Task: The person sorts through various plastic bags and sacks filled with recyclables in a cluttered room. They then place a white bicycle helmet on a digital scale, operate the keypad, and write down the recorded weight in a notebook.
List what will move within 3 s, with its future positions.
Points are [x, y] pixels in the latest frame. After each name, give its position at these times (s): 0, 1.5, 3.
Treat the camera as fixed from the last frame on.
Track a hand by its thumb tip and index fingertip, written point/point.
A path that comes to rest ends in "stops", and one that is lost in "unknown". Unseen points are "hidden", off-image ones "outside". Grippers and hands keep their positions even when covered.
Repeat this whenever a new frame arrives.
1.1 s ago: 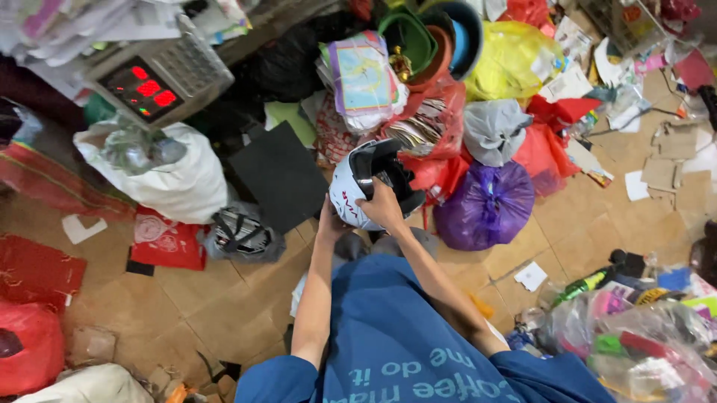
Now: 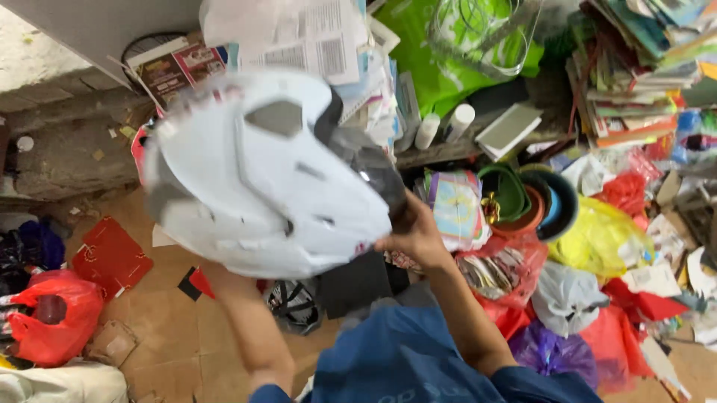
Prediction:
white helmet with dark visor: [272, 174] outside outside
left hand: [153, 145]/[159, 110] [304, 30]/[268, 13] [311, 71]/[300, 48]
right hand: [372, 244]/[377, 183] outside [324, 76]/[328, 37]

